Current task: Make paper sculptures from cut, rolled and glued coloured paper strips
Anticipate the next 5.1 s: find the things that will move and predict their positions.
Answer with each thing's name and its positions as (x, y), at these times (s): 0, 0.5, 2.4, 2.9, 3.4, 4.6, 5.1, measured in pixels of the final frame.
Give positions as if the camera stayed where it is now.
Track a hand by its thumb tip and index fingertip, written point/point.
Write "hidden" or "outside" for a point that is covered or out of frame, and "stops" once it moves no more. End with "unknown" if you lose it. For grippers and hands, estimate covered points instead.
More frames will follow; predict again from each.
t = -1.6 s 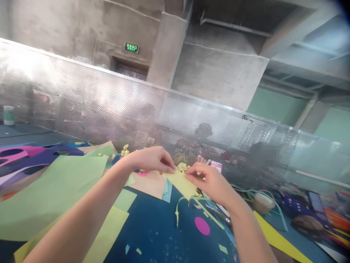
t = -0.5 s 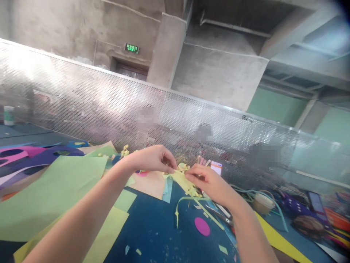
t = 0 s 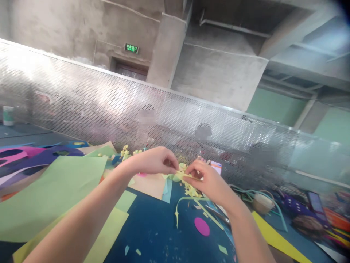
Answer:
yellow rolled paper tube: (182, 176) (184, 174) (174, 214) (172, 215) (178, 218) (181, 220) (180, 221)
dark blue hot glue gun: hidden hidden outside outside (247, 238) (222, 229) (241, 229)
left hand: (176, 172)/(177, 174) (180, 174)/(181, 175) (182, 205)/(179, 207) (181, 204)/(179, 205) (186, 210)/(185, 211) (189, 215)/(189, 216) (189, 216)/(188, 218)

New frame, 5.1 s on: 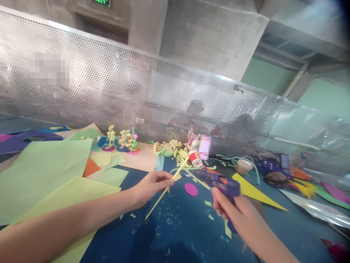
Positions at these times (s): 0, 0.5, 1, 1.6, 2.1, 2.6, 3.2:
yellow rolled paper tube: (167, 188) (168, 184) (176, 203) (166, 195) stops
dark blue hot glue gun: (223, 186) (251, 214) (270, 232) stops
left hand: (175, 182)/(175, 185) (176, 181)/(178, 183) (173, 203)/(176, 205) (164, 197)/(165, 198) (162, 198)/(167, 197) (160, 198)/(167, 195) (162, 201)/(167, 195)

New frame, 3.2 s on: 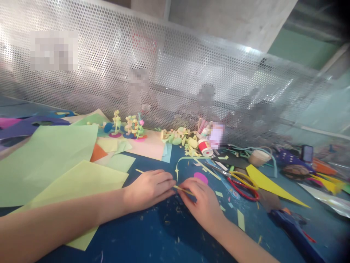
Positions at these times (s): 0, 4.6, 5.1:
dark blue hot glue gun: (290, 230) hidden (299, 204)
left hand: (172, 191)/(177, 186) (186, 186)/(190, 176) (180, 179)/(184, 176)

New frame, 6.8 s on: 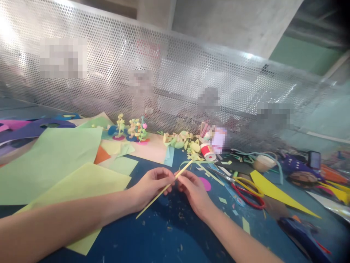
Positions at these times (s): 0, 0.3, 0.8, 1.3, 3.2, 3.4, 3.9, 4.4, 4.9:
yellow rolled paper tube: (165, 189) (165, 190) (166, 193) (172, 194) (166, 145) (168, 152) (174, 161) stops
red and yellow handled scissors: (242, 188) (242, 188) (242, 188) (242, 188) (214, 182) (204, 187) (202, 187) stops
left hand: (176, 178)/(174, 180) (177, 180)/(173, 181) (177, 181)/(175, 183) (179, 186)/(180, 184) (167, 148)/(166, 147) (169, 152)/(167, 154) (173, 159)/(172, 162) stops
right hand: (178, 175)/(174, 177) (178, 176)/(175, 178) (180, 177)/(178, 180) (183, 173)/(182, 177) (201, 168)/(206, 190) (191, 175)/(198, 197) (189, 178)/(198, 197) stops

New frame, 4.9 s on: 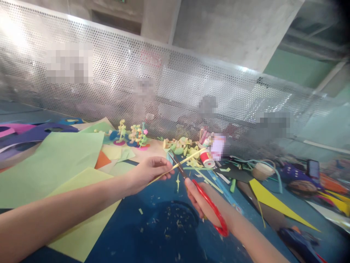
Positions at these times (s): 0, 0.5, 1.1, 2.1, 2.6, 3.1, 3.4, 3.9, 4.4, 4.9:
yellow rolled paper tube: (174, 167) (175, 168) (152, 169) hidden hidden hidden (179, 178) (173, 204) (173, 196) (174, 200)
short yellow paper tube piece: hidden hidden hidden hidden hidden hidden (190, 174) (181, 204) (176, 194) (179, 199)
red and yellow handled scissors: (198, 192) (198, 193) (226, 187) (234, 195) (234, 196) (238, 204) stops
left hand: (173, 167)/(172, 170) (173, 169)/(172, 170) (161, 161)/(162, 159) unknown
right hand: (187, 183)/(197, 204) (184, 184)/(203, 202) (217, 186)/(227, 193) (223, 185)/(225, 188) (221, 184)/(223, 187) (212, 169)/(212, 173) (200, 166)/(192, 168) (183, 186)/(189, 182) (184, 181)/(183, 179) (185, 182)/(182, 181)

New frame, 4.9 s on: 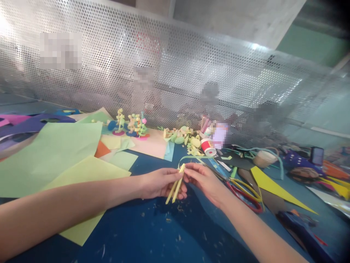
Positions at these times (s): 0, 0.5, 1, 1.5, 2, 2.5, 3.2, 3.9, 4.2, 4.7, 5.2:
yellow rolled paper tube: (173, 187) (174, 171) (178, 174) (175, 170) (178, 178) (177, 178) (182, 171) (183, 169) (183, 170) (180, 175) (179, 174)
short yellow paper tube piece: (178, 186) (188, 193) stops
left hand: (185, 173)/(188, 182) (180, 168)/(186, 170) (184, 172)/(185, 168) (184, 171)/(183, 170) (187, 179)/(190, 182) (185, 173)/(183, 177) (184, 172)/(184, 172) (185, 170)/(186, 174) (185, 170)/(184, 182) (186, 174)/(188, 182) (186, 176)/(188, 174)
right hand: (185, 169)/(182, 169) (186, 173)/(185, 172) (189, 163)/(185, 162) (188, 165)/(185, 165) (185, 166)/(184, 169) (186, 169)/(183, 170) (188, 168)/(192, 176) (188, 166)/(185, 165) (188, 165)/(188, 169) (188, 164)/(188, 170) (188, 166)/(184, 165)

